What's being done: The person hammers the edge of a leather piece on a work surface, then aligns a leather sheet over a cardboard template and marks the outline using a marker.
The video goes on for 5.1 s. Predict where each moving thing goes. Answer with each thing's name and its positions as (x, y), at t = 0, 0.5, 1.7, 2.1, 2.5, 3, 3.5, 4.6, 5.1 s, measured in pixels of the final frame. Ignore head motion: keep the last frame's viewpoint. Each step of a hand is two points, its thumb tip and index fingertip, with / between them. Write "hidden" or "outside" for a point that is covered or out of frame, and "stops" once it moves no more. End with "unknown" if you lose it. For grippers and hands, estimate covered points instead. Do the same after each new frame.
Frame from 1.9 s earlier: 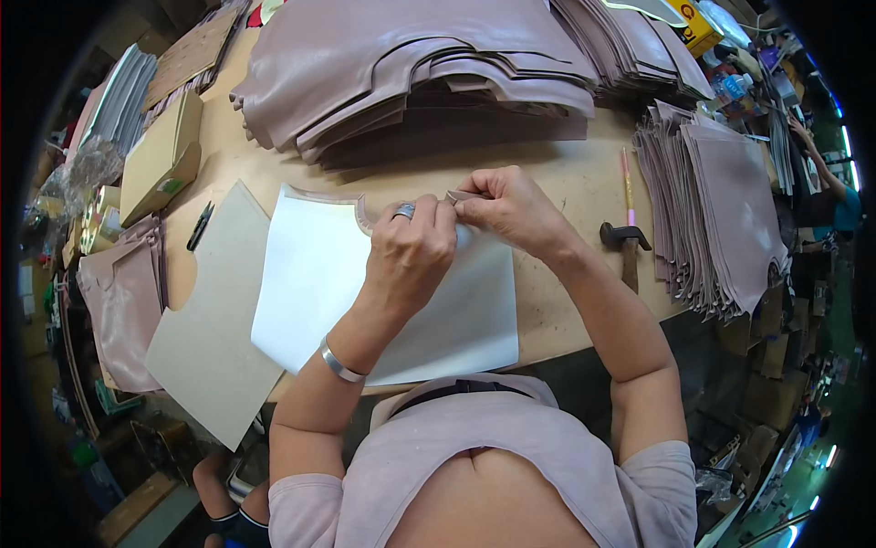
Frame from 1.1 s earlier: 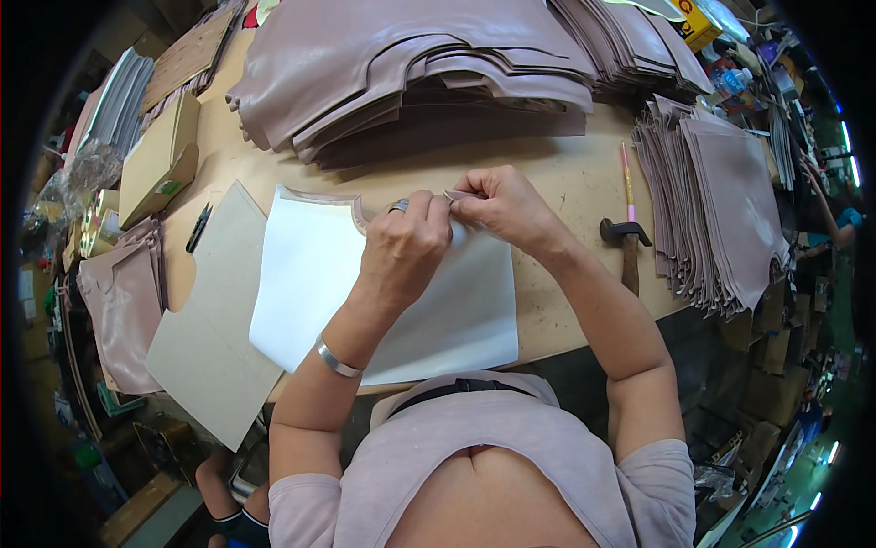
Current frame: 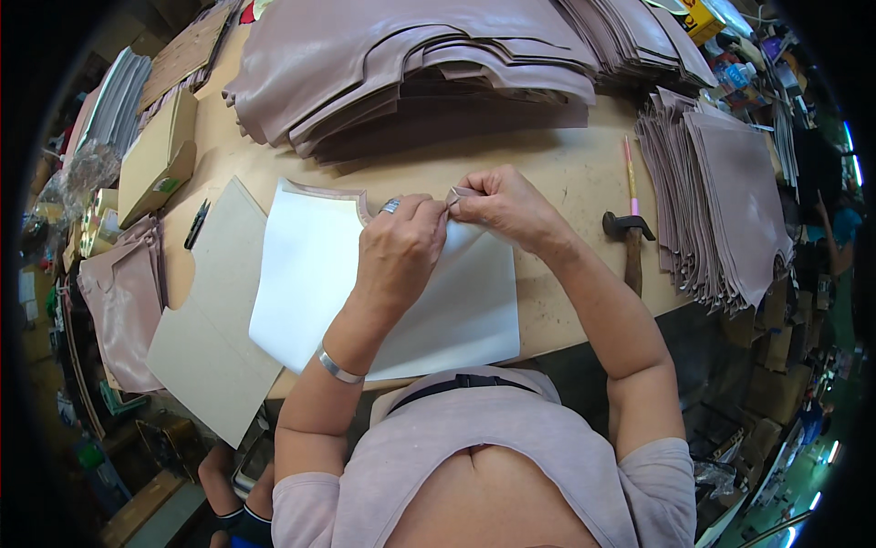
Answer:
mauve leather piece with white backing: (407, 307) (403, 299) (336, 309) (312, 307) (308, 311) (354, 303) (385, 291) (295, 304) (292, 308)
grey cardboard template: (213, 319) (213, 319) (213, 319) (206, 345) (208, 346) (190, 339) stops
pink and yellow marker pen: (631, 177) (631, 177) (631, 177) (631, 177) (631, 177) (631, 177) (631, 177) (631, 177) (577, 147)
left hand: (439, 218)/(439, 209) (437, 206)/(434, 200) (364, 229)/(368, 218) (218, 264)/(206, 259) (204, 264)/(202, 251) (404, 226)/(403, 204) (425, 204)/(426, 200) (433, 274)/(428, 254) (360, 200)/(352, 196)
right hand: (450, 212)/(450, 213) (456, 207)/(455, 211) (469, 202)/(466, 203) (473, 197)/(471, 198) (469, 193)/(468, 195) (453, 207)/(451, 206) (447, 211)/(453, 213) (642, 176)/(643, 158) (608, 174)/(592, 153)

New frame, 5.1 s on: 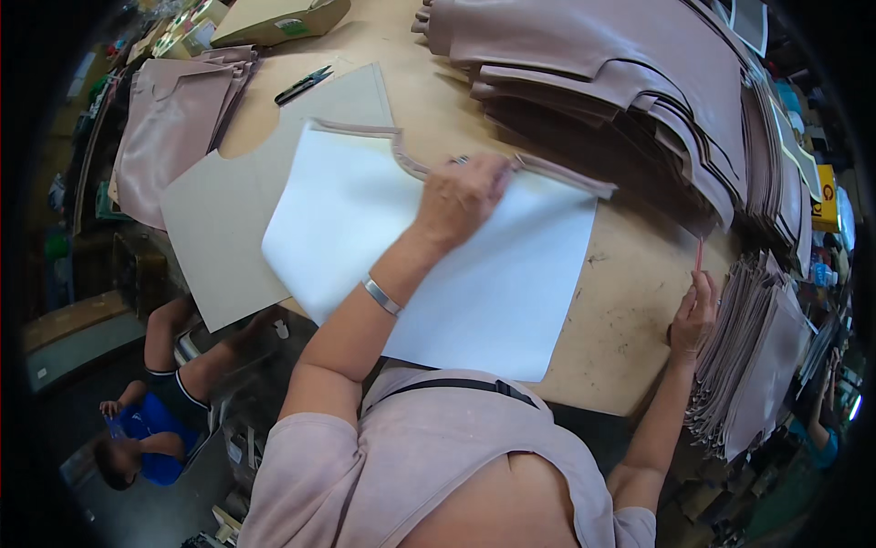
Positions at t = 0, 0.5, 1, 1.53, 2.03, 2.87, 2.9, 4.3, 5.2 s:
mauve leather piece with white backing: (438, 267) (458, 264) (437, 260) (437, 260) (444, 243) (450, 239) (451, 239) (453, 241) (457, 242)
pink and yellow marker pen: (698, 260) (642, 291) (666, 279) stops
black thread snips: (302, 85) (302, 85) (317, 78) (504, 207) (511, 205) (508, 202) (508, 202) (506, 203) (506, 194)
left hand: (507, 176)/(502, 166) (482, 161)/(479, 147) (312, 87)/(300, 72) (489, 210)/(485, 193) (468, 165)/(468, 160) (481, 167)/(481, 159) (481, 167)/(481, 159) (475, 174)/(477, 166) (476, 166)/(479, 156)
right hand: (697, 290)/(699, 268) (645, 285)/(648, 259) (620, 279)/(622, 264) (502, 200)/(488, 176) (514, 183)/(483, 195) (505, 172)/(488, 191) (505, 172)/(489, 191) (500, 176)/(485, 198) (503, 181)/(490, 202)

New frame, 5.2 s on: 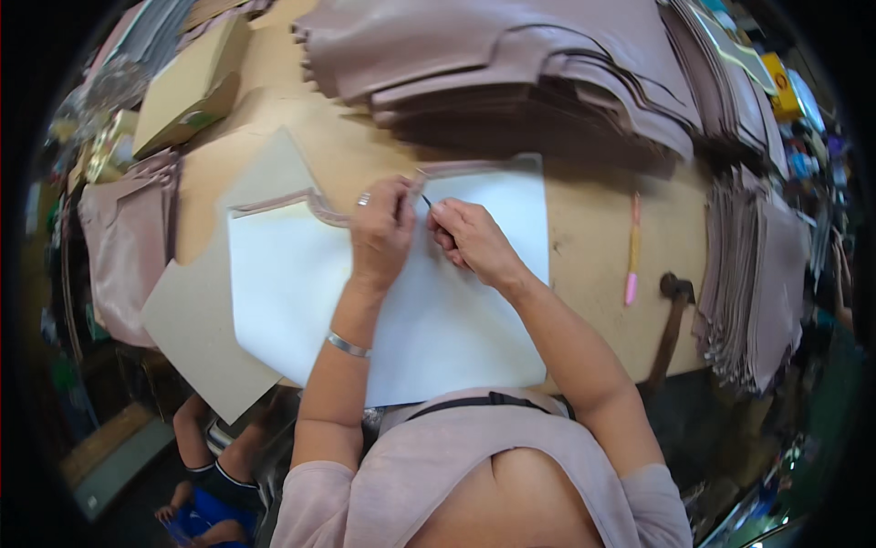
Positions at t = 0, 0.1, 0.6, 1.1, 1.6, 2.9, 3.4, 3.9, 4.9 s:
mauve leather piece with white backing: (397, 295) (402, 291) (405, 287) (425, 289) (461, 307) (436, 290) stops
black thread snips: (437, 219) (473, 210) (680, 208) (685, 227) stops
wooden-handled hammer: (671, 323) (671, 323) (671, 323) (671, 323) (671, 323) (671, 323) (671, 323) (691, 291) (623, 261)
left hand: (404, 196)/(402, 187) (395, 197)/(392, 188) (404, 194)/(395, 173) (475, 227)/(484, 204) (517, 238)/(520, 231) (515, 241)/(513, 232) (512, 245)/(512, 233) (514, 245)/(516, 235) (517, 244)/(524, 235)
right hand: (433, 202)/(429, 227) (471, 201)/(464, 224) (658, 226)/(671, 207) (598, 252)/(596, 238) (546, 266)/(543, 244) (544, 250)/(543, 237) (540, 236)/(535, 232) (651, 290)/(659, 271) (599, 259)/(590, 226)

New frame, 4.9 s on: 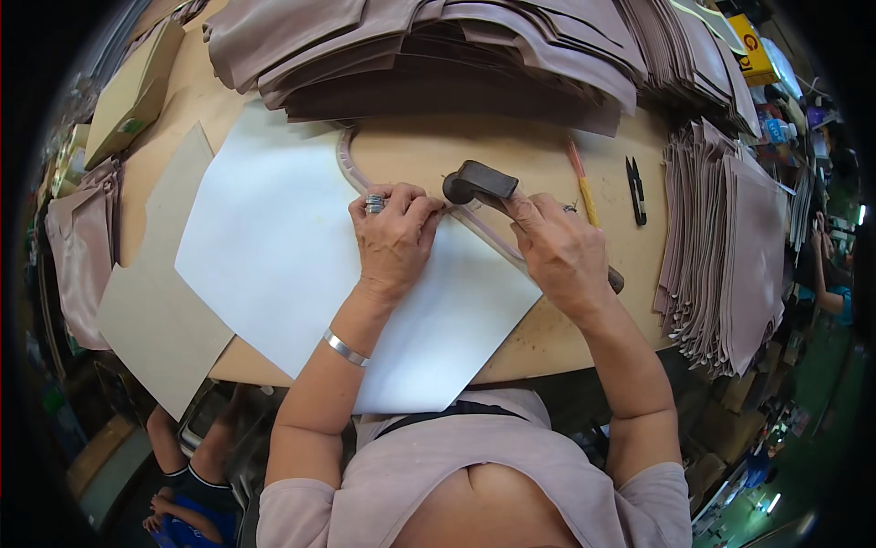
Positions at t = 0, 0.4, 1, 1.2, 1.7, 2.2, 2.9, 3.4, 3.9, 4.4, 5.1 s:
mauve leather piece with white backing: (342, 274) (340, 276) (340, 274) (339, 276) (334, 273) (332, 274) (329, 277) (326, 277) (322, 281) (323, 278) (371, 296)
wooden-handled hammer: (527, 219) (526, 214) (522, 224) (526, 211) (519, 227) (519, 216) (511, 223) (494, 221) (464, 207) (423, 158) (503, 230)
left hand: (431, 217)/(437, 206) (432, 216)/(434, 208) (432, 218)/(430, 208) (428, 220)/(427, 214) (425, 218)/(423, 209) (419, 221)/(421, 212) (411, 229)/(421, 218) (411, 234)/(410, 230) (410, 238)/(408, 234) (408, 230)/(417, 212) (404, 213)/(400, 183)
right hand: (525, 228)/(506, 187) (525, 223)/(492, 181) (520, 229)/(485, 186) (527, 223)/(489, 177) (517, 230)/(474, 192) (516, 225)/(476, 184) (508, 227)/(464, 193) (491, 222)/(444, 193) (461, 208)/(417, 179) (411, 155)/(368, 120) (504, 232)/(482, 195)

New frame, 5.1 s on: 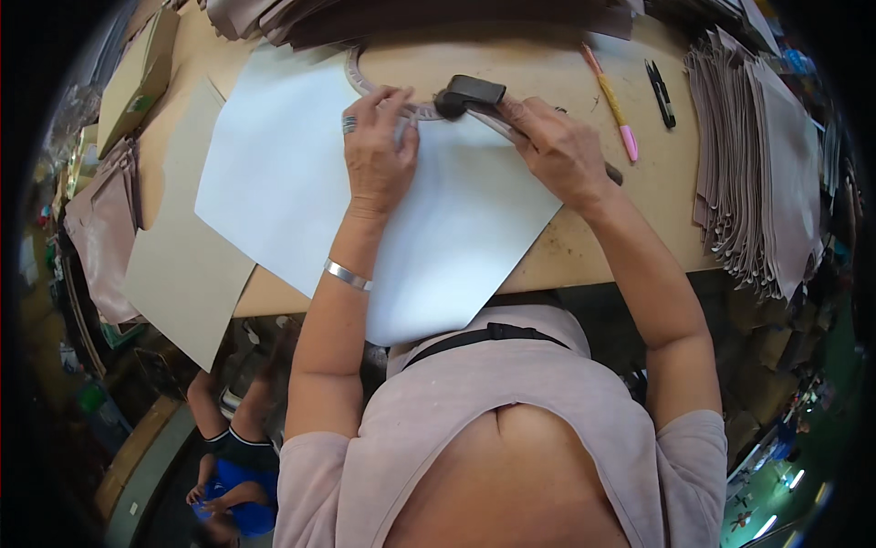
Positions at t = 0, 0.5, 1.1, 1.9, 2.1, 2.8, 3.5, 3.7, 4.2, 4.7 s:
mauve leather piece with white backing: (390, 205) (383, 193) (157, 350) (415, 202) (417, 200) (413, 210) (393, 194) (393, 191) (382, 104) (382, 104)
grey cardboard template: (182, 253) (182, 253) (182, 253) (182, 253) (182, 253) (182, 253) (228, 229) (183, 252) (128, 273) (395, 219)
wooden-handled hammer: (520, 123) (673, 139) (683, 140) stops
left hand: (416, 120)/(408, 91) (442, 119)/(431, 101) unknown
right hand: (523, 129)/(493, 90) (665, 116)/(669, 95) (441, 4)/outside (574, 107)/(576, 89) (582, 125)/(590, 107) (431, 122)/(433, 79) (457, 102)/(464, 58) (457, 95)/(466, 63) (430, 74)/(433, 43) (588, 120)/(591, 83)

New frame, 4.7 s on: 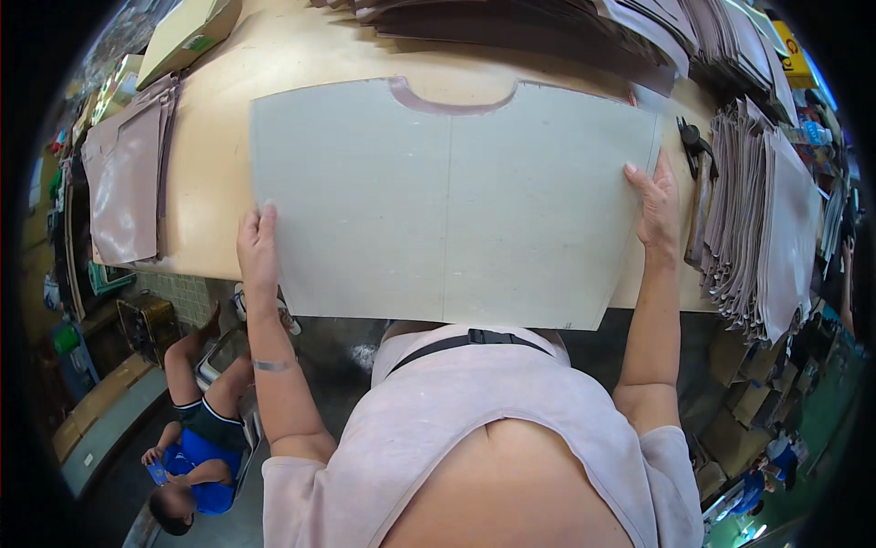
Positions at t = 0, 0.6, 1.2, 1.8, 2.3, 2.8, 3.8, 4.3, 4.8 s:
grey cardboard template: (449, 212) (453, 196) (444, 202) (456, 200) (461, 178) stops
pink and yellow marker pen: (634, 96) (634, 96) (635, 122) (670, 181) (639, 178) (632, 180) (622, 180) stops
left hand: (271, 209)/(273, 213) (285, 183)/(277, 187) (295, 195)/(279, 157) (303, 181)/(281, 145) (306, 183)/(289, 145) (301, 182)/(289, 139) (310, 181)/(295, 141) stops
right hand: (627, 162)/(633, 131) (608, 155)/(638, 123) (640, 138)/(645, 117) (649, 160)/(658, 147) (614, 166)/(637, 153) (610, 172)/(632, 156) stops

